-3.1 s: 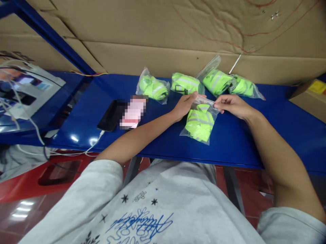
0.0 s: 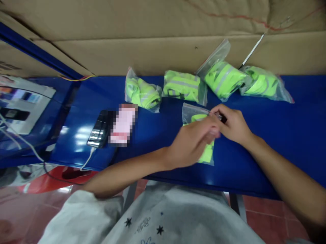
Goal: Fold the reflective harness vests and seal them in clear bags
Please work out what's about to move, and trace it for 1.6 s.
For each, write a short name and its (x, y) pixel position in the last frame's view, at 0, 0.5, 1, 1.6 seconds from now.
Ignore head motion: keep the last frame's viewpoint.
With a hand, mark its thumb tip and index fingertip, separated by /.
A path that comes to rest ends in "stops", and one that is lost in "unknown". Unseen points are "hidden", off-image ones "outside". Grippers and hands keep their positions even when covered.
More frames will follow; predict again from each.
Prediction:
left hand: (216, 132)/(212, 139) (198, 130)/(198, 125) (191, 127)/(196, 124) (194, 124)/(195, 124)
right hand: (211, 115)/(211, 116) (218, 110)/(212, 106) (217, 113)/(211, 110) (212, 107)/(206, 102)

